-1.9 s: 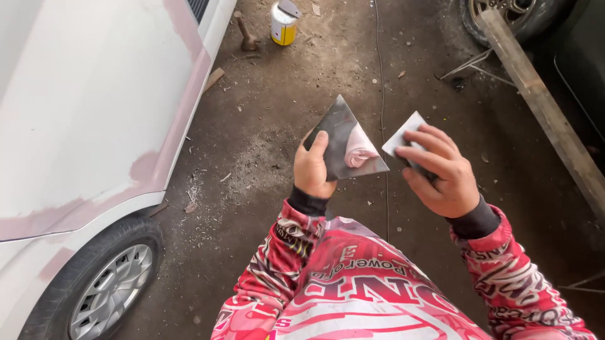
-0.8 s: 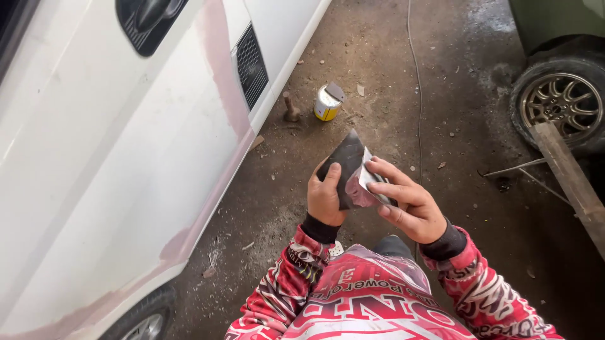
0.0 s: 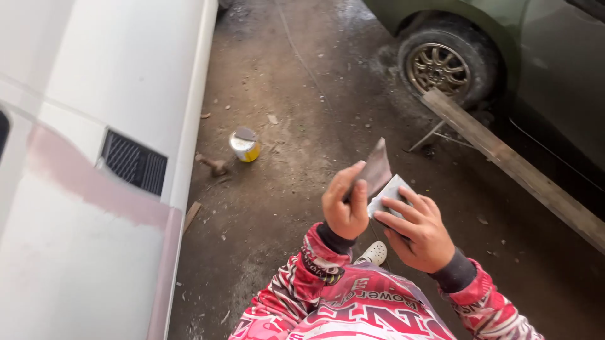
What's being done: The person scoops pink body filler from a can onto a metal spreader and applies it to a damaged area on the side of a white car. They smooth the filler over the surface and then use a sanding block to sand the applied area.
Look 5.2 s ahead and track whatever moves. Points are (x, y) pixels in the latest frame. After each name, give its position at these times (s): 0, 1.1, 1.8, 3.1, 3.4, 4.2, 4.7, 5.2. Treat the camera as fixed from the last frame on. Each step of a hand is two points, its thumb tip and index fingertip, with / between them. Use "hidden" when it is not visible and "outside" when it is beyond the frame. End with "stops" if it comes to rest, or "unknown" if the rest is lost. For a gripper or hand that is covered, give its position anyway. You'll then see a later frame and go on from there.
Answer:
metal plate holding pink filler: (374, 172) (436, 188) (533, 162) (487, 133) (483, 129) (454, 131) (427, 164) (432, 152)
square metal spreader: (389, 199) (454, 234) (530, 128) (469, 115) (465, 111) (443, 111) (398, 146) (412, 130)
long wooden bench with metal legs: (525, 175) (525, 175) (525, 175) (489, 108) (476, 107) (490, 109) (443, 137) (459, 143)
left hand: (360, 180)/(362, 164) (415, 171)/(426, 165) (522, 148)/(525, 148) (473, 131)/(473, 131) (472, 127)/(472, 127) (439, 126)/(443, 127) (412, 164)/(406, 163) (420, 148)/(415, 147)
right hand: (390, 231)/(379, 214) (455, 248)/(447, 228) (526, 187)/(521, 181) (502, 137)/(521, 107) (499, 138)/(513, 110) (505, 168)/(528, 144) (463, 150)/(455, 123) (477, 151)/(455, 131)

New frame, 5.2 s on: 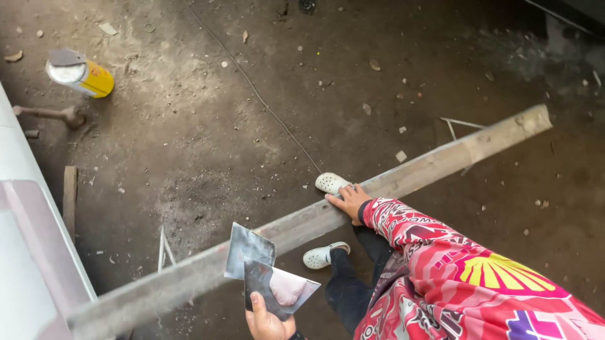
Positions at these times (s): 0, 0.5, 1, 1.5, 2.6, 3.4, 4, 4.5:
metal plate holding pink filler: (277, 289) (282, 278) (281, 283) (274, 287) (168, 220) (62, 128) (95, 180) (126, 216)
square metal spreader: (249, 250) (252, 241) (246, 250) (236, 266) (128, 204) (6, 136) (44, 187) (82, 213)
long wooden bench with metal legs: (333, 212) (336, 211) (316, 219) (302, 213) (178, 176) (59, 93) (90, 127) outside
left hand: (254, 297)/(256, 276) (257, 286)/(259, 265) (255, 296)/(256, 278) (254, 302)/(254, 286) (147, 233)/(145, 223) (50, 147)/(47, 138) (81, 198)/(82, 188) (114, 230)/(111, 222)
right hand: (355, 220)/(327, 195) (351, 218)/(316, 204) (339, 220)/(297, 220) (323, 218)/(279, 225) (201, 164)/(156, 174) (66, 92)/(28, 95) (97, 104)/(58, 115) (202, 165)/(190, 143)

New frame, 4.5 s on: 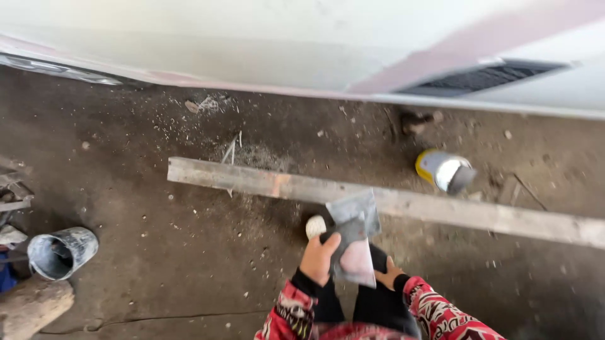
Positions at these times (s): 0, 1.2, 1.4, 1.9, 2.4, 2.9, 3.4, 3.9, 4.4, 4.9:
metal plate holding pink filler: (351, 252) (181, 322) (156, 259) (57, 229) (116, 238) (162, 241) (190, 255) (162, 240) (163, 231) (136, 200)
square metal spreader: (355, 212) (273, 271) (203, 271) (70, 262) (73, 283) (106, 286) (154, 287) (160, 278) (155, 263) (145, 242)
left hand: (337, 242)/(342, 234) (183, 287)/(203, 296) (143, 252)/(153, 235) (45, 233)/(62, 219) (98, 216)/(129, 210) (149, 233)/(169, 233) (182, 231)/(202, 230) (151, 242)/(167, 230) (153, 205)/(179, 205) (118, 196)/(143, 187)
right hand: (371, 272)/(392, 255) (284, 300)/(278, 279) (204, 302)/(226, 251) (54, 292)/(46, 263) (59, 315)/(71, 281) (87, 315)/(92, 285) (139, 314)/(150, 281) (139, 303)/(143, 273) (144, 295)/(155, 262) (126, 272)/(123, 246)

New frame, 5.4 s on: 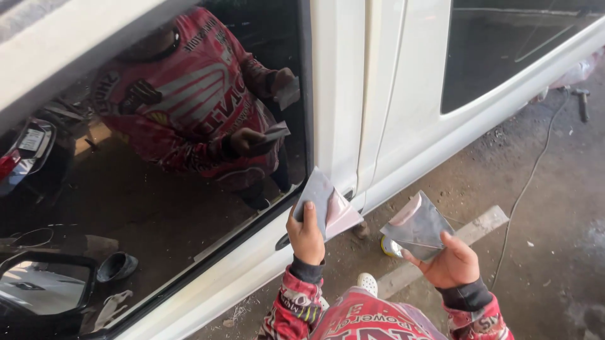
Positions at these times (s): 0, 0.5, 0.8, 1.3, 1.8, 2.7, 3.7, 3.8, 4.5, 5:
metal plate holding pink filler: (325, 206) (332, 230) (286, 223) (273, 223) (272, 222) (267, 230) (264, 230) (264, 229) (260, 228) (253, 224)
square metal spreader: (419, 227) (426, 171) (359, 98) outside outside outside (243, 5) (251, 14) (245, 35) (250, 63)
left hand: (309, 203)/(315, 195) (314, 219)/(320, 211) (267, 213)/(273, 206) (252, 212)/(261, 206) (253, 211)/(261, 206) (248, 218)/(258, 214) (246, 220)/(254, 215) (245, 218)/(254, 213) (241, 219)/(249, 212) (234, 216)/(243, 209)
right hand: (449, 232)/(423, 217) (446, 175)/(429, 160) (370, 108)/(363, 85) (301, 24)/outside (272, 35)/outside (261, 27)/outside (251, 49)/outside (259, 61)/(258, 2) (249, 77)/(252, 24) (253, 95)/(257, 51)

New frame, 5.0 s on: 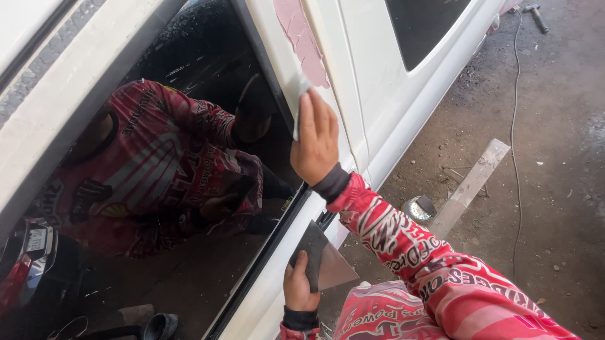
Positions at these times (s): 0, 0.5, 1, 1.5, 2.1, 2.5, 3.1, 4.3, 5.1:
metal plate holding pink filler: (322, 259) (320, 248) (326, 203) (290, 231) (290, 225) (294, 223) (297, 228) (314, 197) (287, 222)
square metal spreader: (302, 104) (347, 132) (362, 235) (355, 107) (340, 91) (331, 86) (350, 77) (349, 212) (355, 101)
left hand: (302, 253)/(310, 243) (295, 244)/(300, 231) (310, 216)/(315, 205) (268, 241)/(260, 219) (266, 229)/(264, 210) (269, 226)/(269, 208) (273, 226)/(274, 210) (302, 207)/(303, 194) (264, 230)/(260, 210)
right hand: (308, 134)/(308, 92) (362, 169)/(351, 129) (391, 250)/(358, 235) (365, 138)/(365, 102) (347, 124)/(348, 77) (338, 118)/(342, 68) (350, 110)/(361, 62) (371, 232)/(343, 218) (352, 124)/(359, 91)

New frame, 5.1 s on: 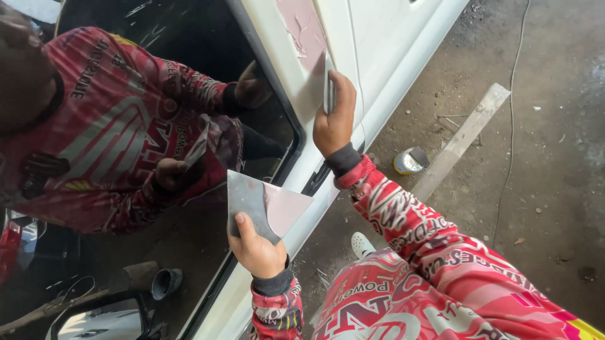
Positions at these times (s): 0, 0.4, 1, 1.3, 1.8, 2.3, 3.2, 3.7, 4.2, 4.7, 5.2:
metal plate holding pink filler: (263, 206) (261, 202) (270, 207) (273, 192) (329, 199) (303, 201) (351, 181) (322, 191) (258, 216) (260, 220) (262, 222)
square metal spreader: (328, 83) (324, 66) (302, 82) (343, 124) (389, 206) (379, 230) (381, 206) (353, 199) (328, 104) (310, 104) (316, 98)
left hand: (238, 214)/(237, 195) (237, 209)/(236, 191) (246, 210)/(248, 193) (254, 192)/(257, 173) (304, 190)/(320, 179) (281, 199)/(290, 177) (334, 179)/(340, 172) (310, 200)/(313, 190) (237, 224)/(233, 206) (240, 224)/(237, 209) (243, 227)/(239, 212)
right hand: (327, 107)/(331, 72) (323, 98)/(331, 57) (301, 111)/(315, 69) (336, 150)/(352, 109) (414, 232)/(390, 192) (380, 245)/(363, 220) (401, 253)/(384, 236) (356, 238)/(343, 213) (330, 110)/(327, 96) (301, 112)/(312, 91) (309, 105)/(323, 87)

